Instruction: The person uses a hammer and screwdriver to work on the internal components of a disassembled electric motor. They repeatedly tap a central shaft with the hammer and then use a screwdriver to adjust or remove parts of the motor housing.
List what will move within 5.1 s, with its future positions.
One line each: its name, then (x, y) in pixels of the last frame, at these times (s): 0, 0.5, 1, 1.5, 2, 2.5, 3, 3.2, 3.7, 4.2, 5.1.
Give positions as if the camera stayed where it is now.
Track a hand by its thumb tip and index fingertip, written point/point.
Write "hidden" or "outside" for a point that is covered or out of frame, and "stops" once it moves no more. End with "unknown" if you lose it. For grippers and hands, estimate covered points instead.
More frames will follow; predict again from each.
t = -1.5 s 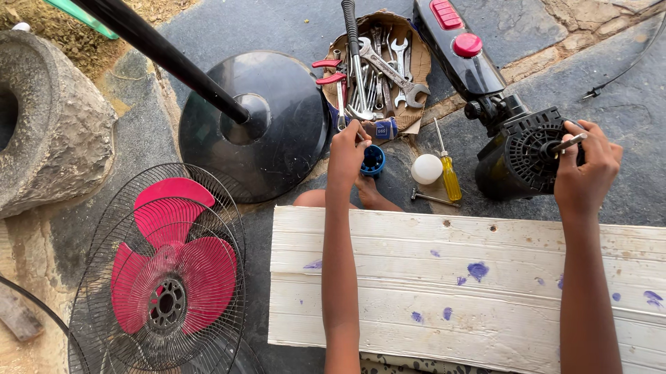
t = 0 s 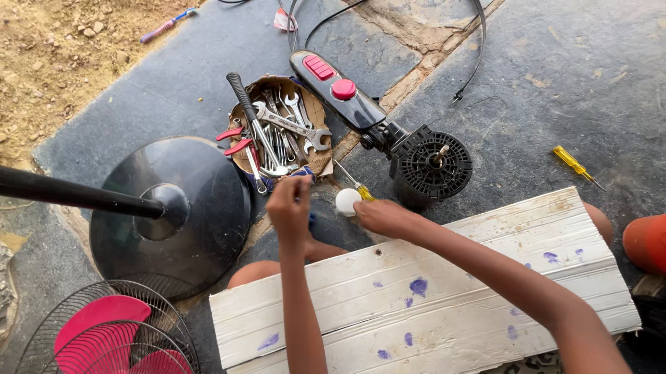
small T-shaped metal hammer: hidden (493, 202) (553, 207) (440, 196) (469, 185) (446, 194) (534, 190) (483, 184) (516, 164) (489, 165) (523, 132)
left hand: (307, 179)/(303, 183) (312, 181)/(309, 184) (302, 187)/(304, 192) (312, 186)/(313, 191) (321, 184)/(319, 187) (400, 193)/(394, 177) (420, 207)/(413, 177) (420, 209)/(414, 178) (421, 211)/(412, 174) (426, 215)/(408, 174) (415, 208)/(410, 173)
right hand: (359, 218)/(361, 210) (510, 224)/(512, 228) (534, 219)/(532, 217) (451, 215)/(463, 223) (472, 210)/(476, 220) (459, 219)/(471, 233) (527, 206)/(527, 216) (492, 207)/(501, 219) (519, 185)/(521, 190) (500, 186)/(507, 192) (519, 154)/(518, 165)

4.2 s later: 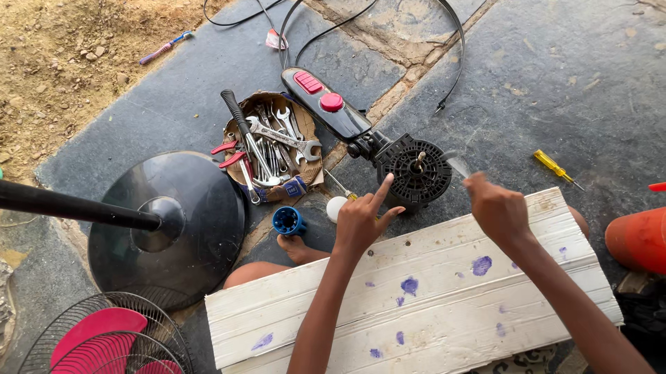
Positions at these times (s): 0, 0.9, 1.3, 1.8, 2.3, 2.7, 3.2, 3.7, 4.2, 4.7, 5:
small T-shaped metal hammer: (460, 168) (487, 135) (483, 122) (433, 134) (458, 108) (415, 156) (415, 148) (410, 143) (404, 121) (406, 134) (422, 134)
left hand: (403, 216)/(385, 177) (393, 210)/(387, 177) (390, 209)/(386, 180) (385, 205)/(387, 180) (371, 203)/(381, 176) (372, 205)/(380, 175) (376, 203)/(377, 173) stops
right hand: (471, 188)/(479, 193) (484, 156)/(486, 167) (475, 140)/(478, 152) (451, 143)/(461, 146) (453, 133)/(455, 142) (441, 154)/(450, 149) (437, 149)/(444, 154) (429, 139)/(443, 143) (415, 125)/(426, 130) (431, 136)/(444, 134) (442, 125)/(455, 135)

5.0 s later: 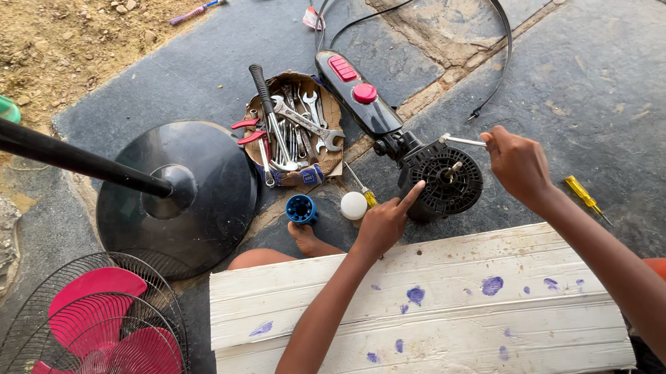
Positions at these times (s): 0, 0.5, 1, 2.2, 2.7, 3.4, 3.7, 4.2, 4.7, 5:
small T-shaped metal hammer: (461, 140) (461, 129) (454, 135) (460, 140) (468, 150) (461, 137) (472, 136) (532, 151) (499, 191) (521, 182)
right hand: (484, 134)/(496, 146) (480, 145)/(487, 150) (492, 142)/(486, 148) (489, 142)/(495, 149) (494, 164)/(493, 168) (485, 148)/(499, 152) (502, 145)/(512, 156) (531, 172)/(537, 179) (516, 209)/(526, 212) (517, 203)/(521, 206)

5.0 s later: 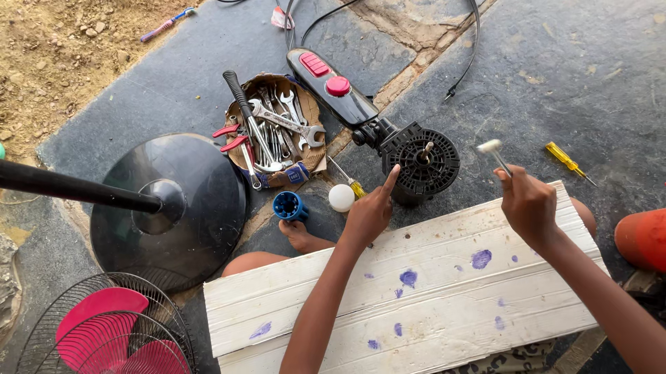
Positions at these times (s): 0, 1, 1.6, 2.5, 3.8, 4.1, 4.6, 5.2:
small T-shaped metal hammer: (497, 156) (476, 166) (479, 166) (460, 203) (410, 224) (358, 205) (302, 194) (284, 184)
left hand: (388, 203)/(393, 168) (396, 198)/(393, 168) (398, 200)/(394, 169) (422, 198)/(418, 180) (318, 169)/(304, 157) (241, 189)/(239, 189) (277, 185)/(270, 184) (294, 196)/(297, 195)
right hand: (497, 177)/(501, 179) (505, 177)/(503, 175) (499, 185)/(508, 190) (492, 207)/(495, 216) (431, 241)/(427, 234) (363, 215)/(360, 206) (295, 198)/(295, 192) (300, 221)/(291, 204)

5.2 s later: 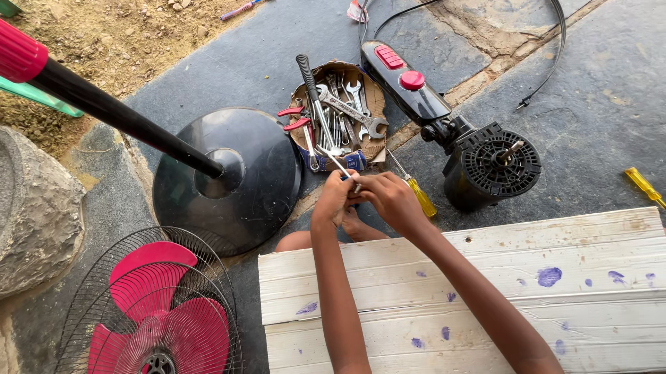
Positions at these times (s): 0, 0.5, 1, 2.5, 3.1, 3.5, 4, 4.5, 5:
small T-shaped metal hammer: (336, 163) (354, 166) (347, 182) (363, 190) stops
black fan motor assembly with red controls: (461, 134) (461, 134) (461, 134) (448, 133) (497, 137) (507, 142) (524, 139) (520, 135) (538, 138)
left hand: (354, 172)/(356, 172) (355, 177)/(364, 174) (326, 163)/(315, 160) (475, 207)/(436, 145) (542, 194)/(515, 139) (571, 189)/(525, 154) (524, 144)/(512, 130) (523, 153)/(496, 158) (553, 168)/(516, 171)
right hand: (363, 194)/(358, 175) (363, 192)/(369, 183) (366, 179)/(372, 174) (533, 140)/(484, 146) (545, 180)/(517, 156) (553, 186)/(521, 160) (546, 190)/(523, 165) (572, 188)/(541, 172) (594, 162)/(607, 172)

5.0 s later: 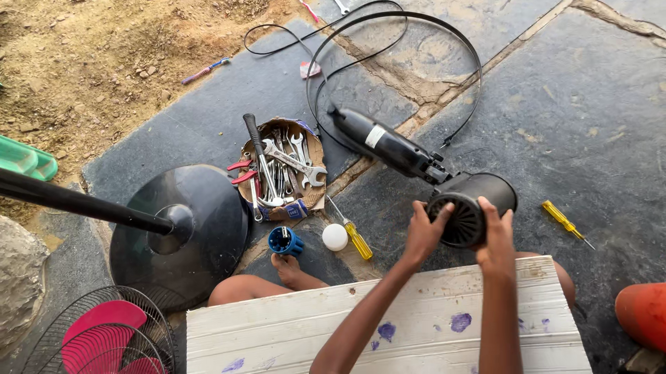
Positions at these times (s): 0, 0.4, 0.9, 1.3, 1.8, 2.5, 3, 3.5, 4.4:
black fan motor assembly with red controls: (442, 180) (460, 179) (491, 172) (505, 173) (508, 193) (504, 190) (508, 188) (505, 184) (516, 201)
left hand: (451, 208)/(429, 210) (413, 189)/(409, 167) (421, 194)/(420, 167) (440, 204)/(435, 171) (384, 229)/(374, 186) (369, 234)/(370, 200) (366, 212)/(350, 202) (362, 212)/(354, 191) (358, 236)/(355, 239)
right hand: (484, 201)/(508, 208) (523, 202)/(535, 204) (616, 165)/(582, 168) (619, 176)/(619, 197) (431, 213)/(454, 182) (452, 223)/(450, 182) (450, 214)/(455, 173) (452, 209)/(453, 168) (370, 268)/(391, 274)

